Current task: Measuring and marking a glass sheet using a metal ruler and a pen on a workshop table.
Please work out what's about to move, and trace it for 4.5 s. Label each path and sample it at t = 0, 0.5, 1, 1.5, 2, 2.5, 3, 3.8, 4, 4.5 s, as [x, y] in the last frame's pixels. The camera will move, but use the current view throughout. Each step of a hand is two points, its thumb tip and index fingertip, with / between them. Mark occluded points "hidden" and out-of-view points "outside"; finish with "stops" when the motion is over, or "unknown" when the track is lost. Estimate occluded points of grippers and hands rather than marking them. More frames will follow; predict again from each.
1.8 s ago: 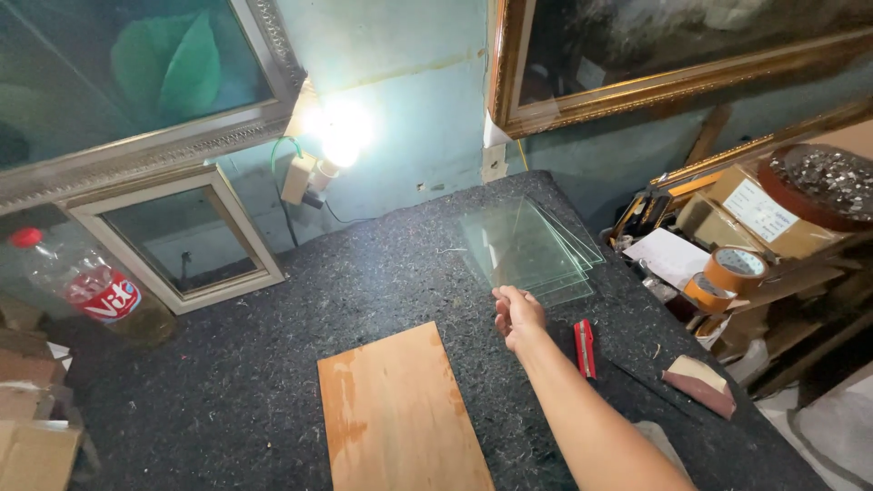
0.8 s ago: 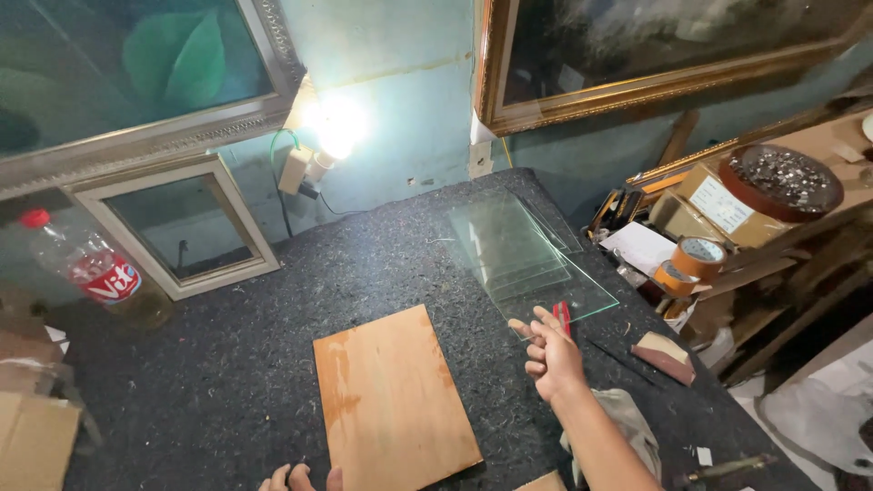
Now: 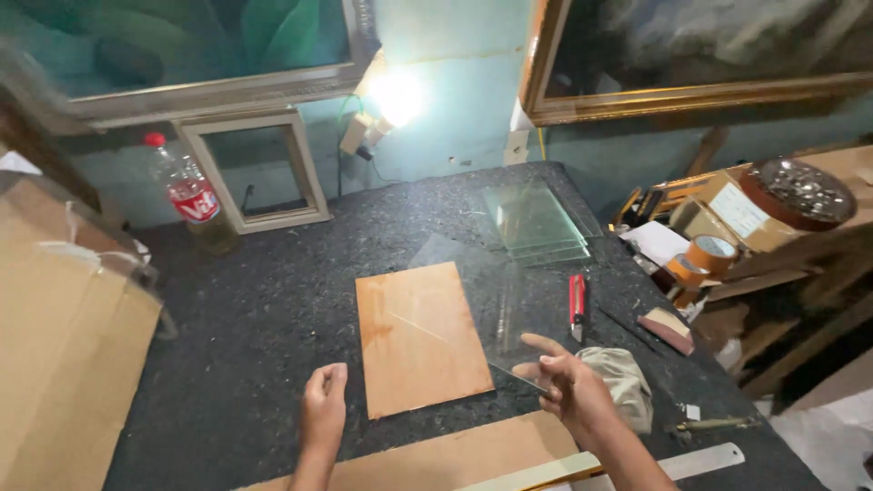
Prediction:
clear glass sheet: [471, 314] [403, 361] [395, 350] [377, 334] [392, 330] [403, 318] [371, 341] [383, 342] [398, 336] [405, 356]
grey cloth rag: [618, 386] [618, 386] [600, 368] [332, 343] [464, 304] [550, 279] [338, 350] [561, 338] [564, 343] [589, 361]
left hand: [339, 368]/[345, 371] [297, 378]/[328, 370] [335, 365]/[336, 350] [291, 336]/[333, 321] [347, 327]/[338, 315] [379, 328]/[398, 331] [277, 372]/[314, 336] [320, 373]/[317, 339] [334, 366]/[334, 334] [337, 375]/[338, 346]
right hand: [543, 361]/[522, 339] [481, 359]/[456, 360] [606, 395]/[585, 374] [321, 389]/[312, 347] [467, 317]/[458, 306] [558, 274]/[556, 268] [348, 381]/[335, 348] [582, 353]/[559, 349] [566, 345]/[551, 335] [489, 347]/[477, 338]

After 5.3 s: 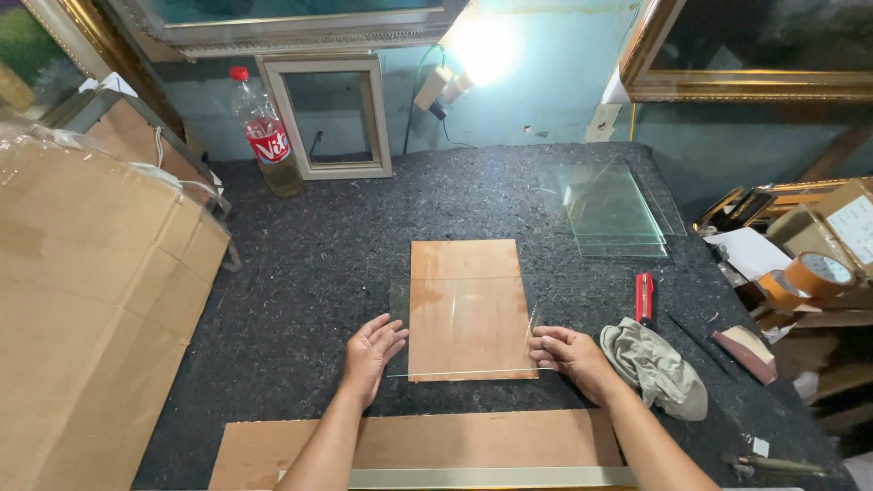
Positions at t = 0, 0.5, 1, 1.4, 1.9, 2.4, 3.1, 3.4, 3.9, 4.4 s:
right hand: [542, 338]/[533, 332] [542, 340]/[534, 329] [544, 340]/[536, 329] [544, 339]/[543, 315] [544, 340]/[545, 312] [544, 340]/[548, 311] [544, 339]/[545, 315] [544, 340]/[550, 310] [544, 340]/[545, 314] [544, 340]/[544, 316]

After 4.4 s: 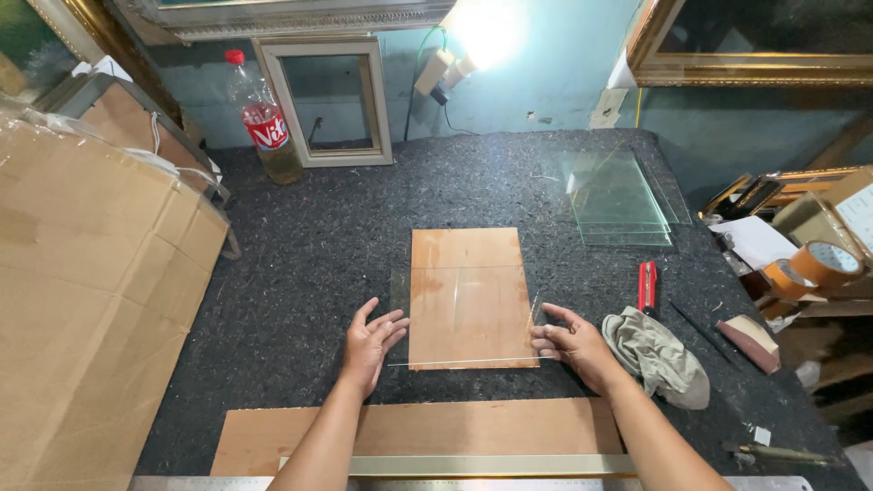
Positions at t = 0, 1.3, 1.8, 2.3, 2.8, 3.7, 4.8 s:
left hand: [391, 326]/[377, 299] [392, 326]/[388, 304] [391, 326]/[387, 304] [391, 326]/[378, 301] [392, 326]/[376, 300] [392, 326]/[378, 301] [382, 304]/[381, 290]

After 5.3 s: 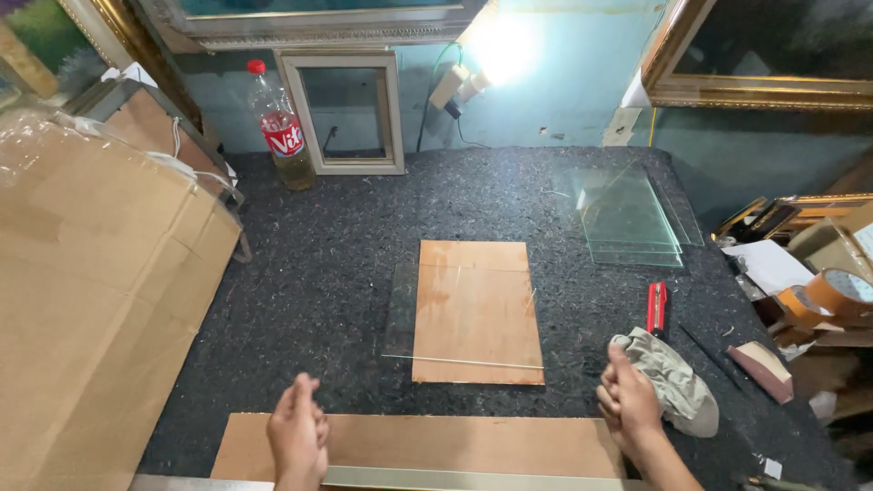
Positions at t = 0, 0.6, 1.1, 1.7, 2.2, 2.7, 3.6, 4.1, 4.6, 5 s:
long metal ruler: [198, 484] [198, 484] outside outside [598, 408] [591, 365] [615, 363] [602, 359] [637, 359] [627, 360]
black pen: [713, 360] [713, 360] [713, 360] [713, 360] [713, 360] [713, 360] [713, 360] [713, 360] [688, 318] [696, 329]
cream and gold frame moulding strip: [477, 481] [477, 481] [491, 464] [478, 452] stops
left hand: [302, 378]/[318, 380] [389, 386]/[411, 391] outside outside [377, 389]/[376, 376] [393, 336]/[359, 328] [389, 332]/[366, 340] [396, 342]/[373, 348] stops
right hand: [613, 345]/[613, 376] [464, 450]/[469, 452] outside/[423, 484] outside [622, 388]/[668, 419] [602, 355]/[623, 371] [542, 356]/[536, 345] [571, 370]/[551, 346] [681, 318]/[678, 314] [692, 331]/[691, 330]

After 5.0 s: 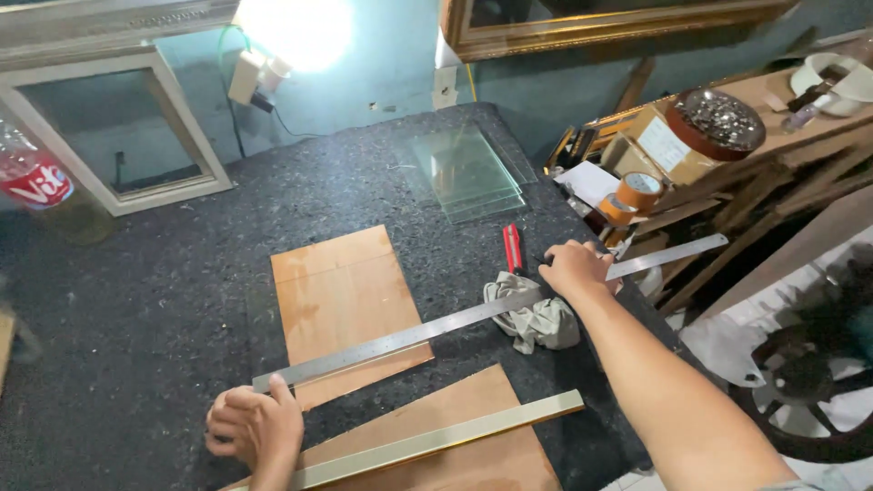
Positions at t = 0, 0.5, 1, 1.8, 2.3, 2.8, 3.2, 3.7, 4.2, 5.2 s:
long metal ruler: [505, 306] [510, 302] [488, 312] [484, 313] [484, 314] [484, 314] [485, 313] [487, 313] [498, 309] [457, 238]
black pen: [548, 259] [562, 212] [433, 285] [427, 305] [428, 306] [429, 307] [429, 308] [426, 308] [491, 324] [473, 225]
left hand: [271, 378]/[247, 398] [273, 376]/[246, 393] [282, 375]/[245, 394] [279, 373]/[248, 391] [281, 375]/[249, 393] [282, 374]/[249, 393] [281, 374]/[250, 393] [281, 375]/[249, 394] [281, 375]/[247, 394] [276, 302]/[246, 320]
right hand: [542, 265]/[542, 263] [548, 215]/[555, 206] [411, 307]/[410, 281] [399, 317]/[401, 323] [400, 317]/[403, 323] [400, 322]/[402, 328] [399, 321]/[401, 325] [399, 321]/[402, 324] [465, 338]/[456, 311] [456, 247]/[447, 231]

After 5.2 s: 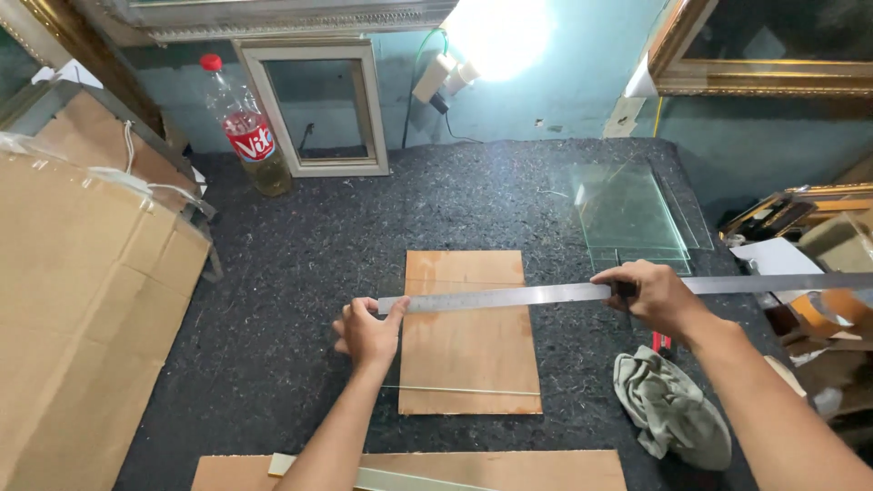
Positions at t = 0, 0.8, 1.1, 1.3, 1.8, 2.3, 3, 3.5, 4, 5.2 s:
long metal ruler: [600, 291] [623, 278] stops
black pen: [621, 280] [678, 335] [759, 364] [807, 416] outside [815, 437] outside [735, 481] outside outside
red utility knife: [662, 341] [667, 314] [742, 332] [772, 373] outside outside stops
sandpaper block: [783, 374] [783, 374] [783, 374] [783, 374] [783, 374] [769, 383] [813, 481] outside stops
orange tape roll: [851, 300] [851, 300] [851, 300] [851, 300] [851, 300] [851, 300] [851, 300] [851, 300] [851, 300] outside
left hand: [405, 302]/[375, 309] [403, 280]/[388, 282] [465, 328]/[447, 318] [507, 383]/[498, 366] [551, 446]/[544, 425] [555, 437]/[548, 417] [553, 425]/[546, 407] [568, 437]/[560, 416] [571, 379]/[560, 358] [551, 345]/[540, 332]
right hand: [605, 307]/[599, 286] [657, 337]/[675, 324] [732, 350]/[752, 338] [773, 412]/[789, 385] outside [818, 437]/[805, 413] outside [710, 477]/[719, 447] outside/[852, 342] outside

